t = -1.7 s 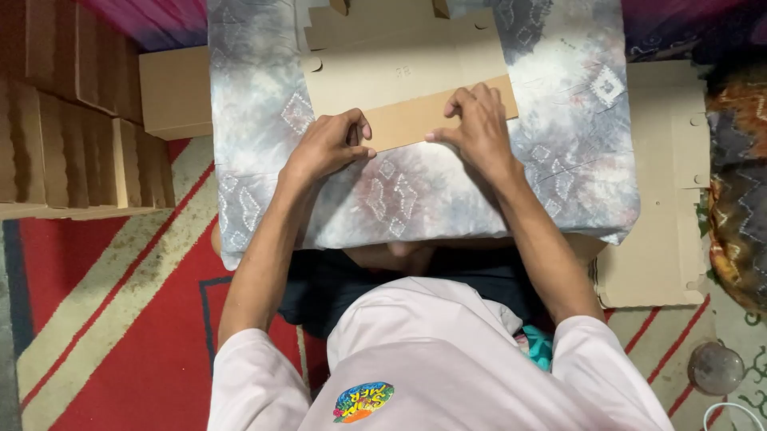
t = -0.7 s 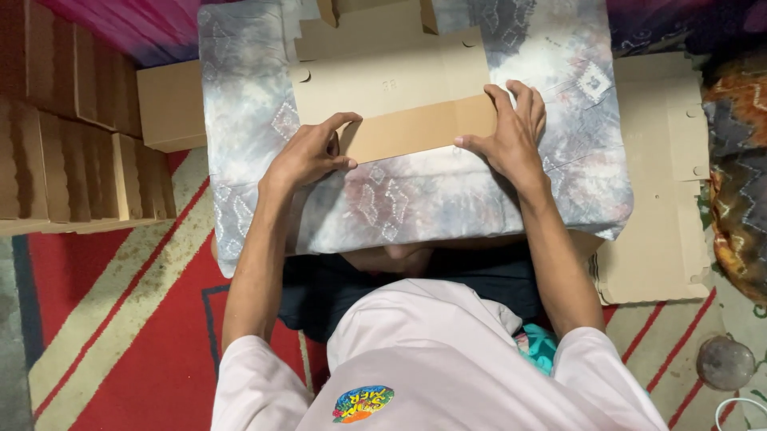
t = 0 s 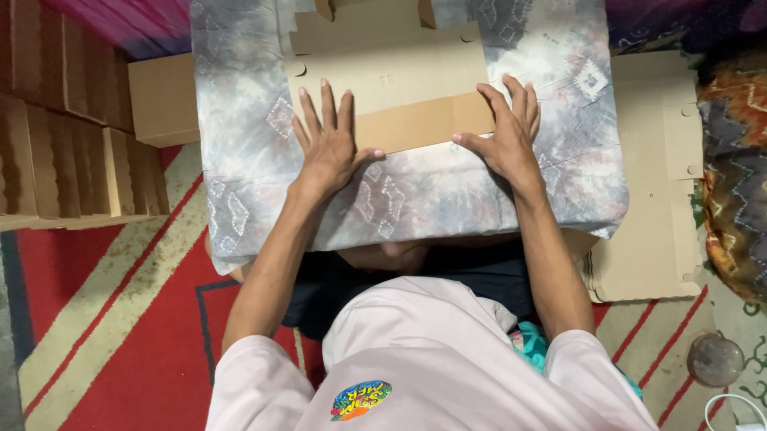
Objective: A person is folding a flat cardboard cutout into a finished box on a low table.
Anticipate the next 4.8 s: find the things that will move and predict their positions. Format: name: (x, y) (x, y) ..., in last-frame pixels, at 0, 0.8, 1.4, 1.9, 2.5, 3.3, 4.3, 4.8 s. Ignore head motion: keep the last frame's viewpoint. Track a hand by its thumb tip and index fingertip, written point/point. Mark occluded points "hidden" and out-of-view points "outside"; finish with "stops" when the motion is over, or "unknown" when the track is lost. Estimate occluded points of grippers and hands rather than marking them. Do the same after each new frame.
left hand: (388, 151)/(347, 90) (355, 162)/(331, 103) (349, 165)/(351, 119) (353, 175)/(354, 132) (374, 172)/(378, 132) (366, 173)/(332, 118) (358, 176)/(353, 140) (356, 178)/(352, 142)
right hand: (452, 138)/(478, 90) (356, 159)/(362, 137) (404, 150)/(450, 87) (422, 166)/(465, 104) (456, 162)/(499, 102) (456, 160)/(498, 104) (359, 172)/(368, 156) (418, 166)/(433, 147)

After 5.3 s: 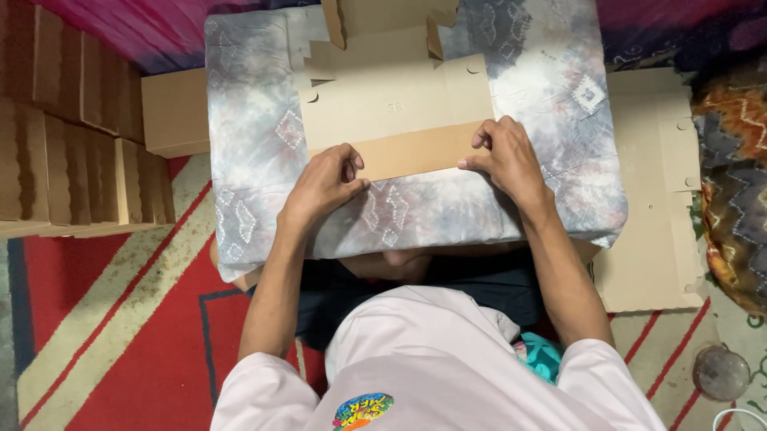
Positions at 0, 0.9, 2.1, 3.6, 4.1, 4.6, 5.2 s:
left hand: (362, 188)/(359, 169) (431, 172)/(422, 153) (359, 187)/(354, 169) (353, 187)/(350, 171) (356, 187)/(350, 170) (356, 188)/(351, 172) (412, 174)/(409, 156)
right hand: (463, 168)/(477, 148) (464, 167)/(483, 148) (362, 185)/(381, 161) (380, 179)/(393, 162) (369, 180)/(385, 162) (449, 168)/(470, 147) (468, 167)/(492, 149)

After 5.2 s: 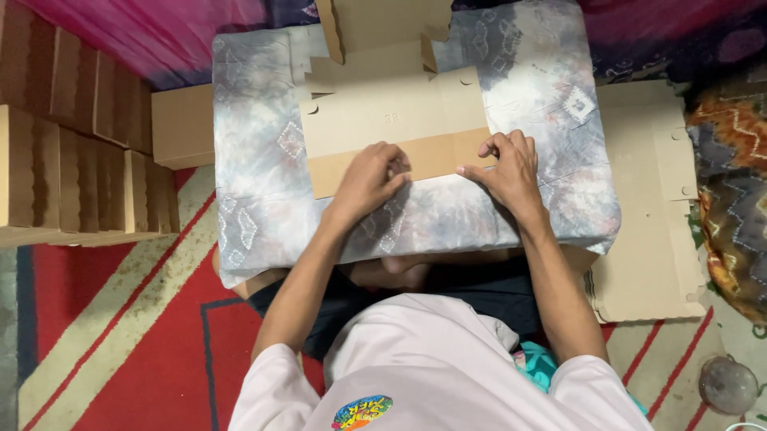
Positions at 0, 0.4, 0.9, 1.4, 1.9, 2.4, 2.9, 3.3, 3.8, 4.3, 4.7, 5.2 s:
left hand: (408, 181)/(405, 164) (455, 181)/(449, 163) (456, 174)/(448, 164) (454, 172)/(451, 163) (402, 181)/(392, 160) (356, 195)/(346, 176) stops
right hand: (462, 175)/(485, 158) (460, 174)/(484, 157) (456, 174)/(478, 159) (460, 175)/(476, 158) (461, 177)/(476, 161) (460, 177)/(474, 162) (357, 186)/(371, 171) (358, 187)/(374, 171) (459, 173)/(478, 156) (372, 189)/(387, 176) (368, 189)/(381, 177) (452, 174)/(472, 159)

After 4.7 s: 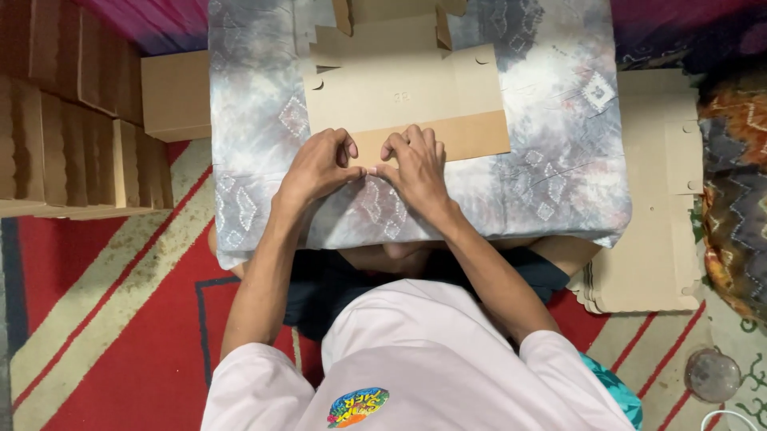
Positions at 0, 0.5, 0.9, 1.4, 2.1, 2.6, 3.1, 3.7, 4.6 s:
left hand: (360, 177)/(352, 159) (359, 176)/(350, 159) (432, 164)/(424, 147) (462, 157)/(456, 139) (362, 178)/(345, 157) (361, 178)/(363, 157) stops
right hand: (374, 172)/(388, 160) (462, 161)/(485, 145) (474, 161)/(500, 144) (473, 159)/(499, 144) (474, 160)/(499, 147) (380, 173)/(391, 160) (391, 172)/(409, 151) (466, 159)/(493, 135) (464, 160)/(498, 139)

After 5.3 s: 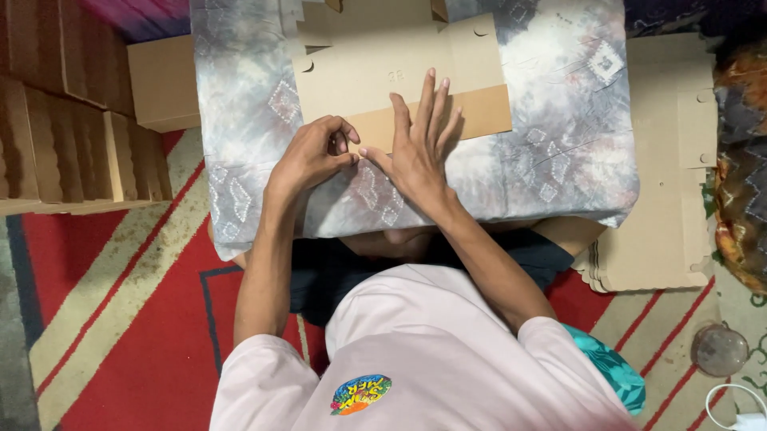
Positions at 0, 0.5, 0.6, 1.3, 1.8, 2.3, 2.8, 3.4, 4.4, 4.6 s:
brown cardboard box cutout: (397, 69) (397, 70) (398, 69) (399, 63) (396, 67) (397, 64) (397, 69) (387, 102) (405, 91) (413, 108)
left hand: (349, 158)/(354, 144) (350, 159)/(353, 143) (350, 159)/(353, 143) (461, 136)/(457, 116) (462, 136)/(458, 115) (431, 148)/(421, 118) (351, 168)/(334, 141) (329, 153)/(310, 127) (372, 152)/(331, 104) (354, 160)/(331, 106)
right hand: (362, 150)/(395, 97) (414, 134)/(460, 83) (440, 128)/(487, 84) (464, 123)/(511, 88) (466, 126)/(508, 88) (464, 127)/(508, 88) (464, 134)/(508, 95) (450, 197)/(461, 205) (550, 90)/(582, 74) (555, 97)/(598, 75)

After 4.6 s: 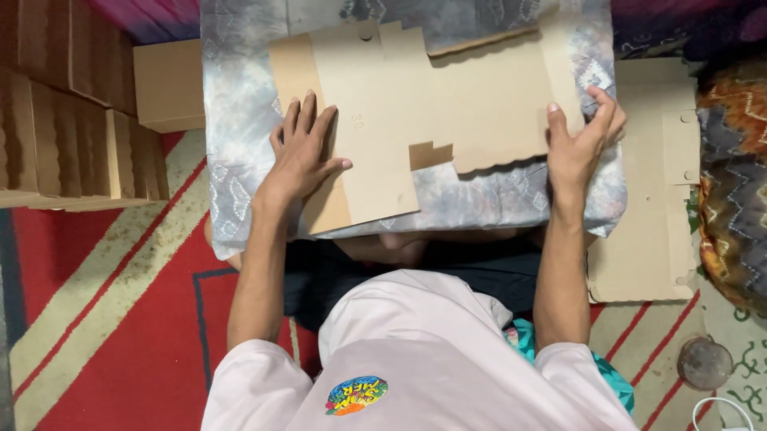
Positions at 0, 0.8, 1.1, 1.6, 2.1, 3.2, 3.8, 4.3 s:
brown cardboard box cutout: (413, 115) (421, 141) (408, 140) (411, 127) (416, 151) (317, 92) (337, 109) (338, 111)
left hand: (355, 163)/(334, 110) (295, 120)/(308, 81) (237, 114)/(246, 76) (346, 152)/(361, 111) (358, 179)/(364, 182) (292, 181)/(291, 179) (309, 205)/(302, 190) (301, 196)/(296, 202)
right hand: (549, 109)/(588, 90) (561, 120)/(563, 124) (567, 123)/(568, 128) (571, 131)/(570, 139) (590, 153)/(583, 148) (423, 76)/(415, 77) (415, 117)/(432, 113) (403, 113)/(413, 87)

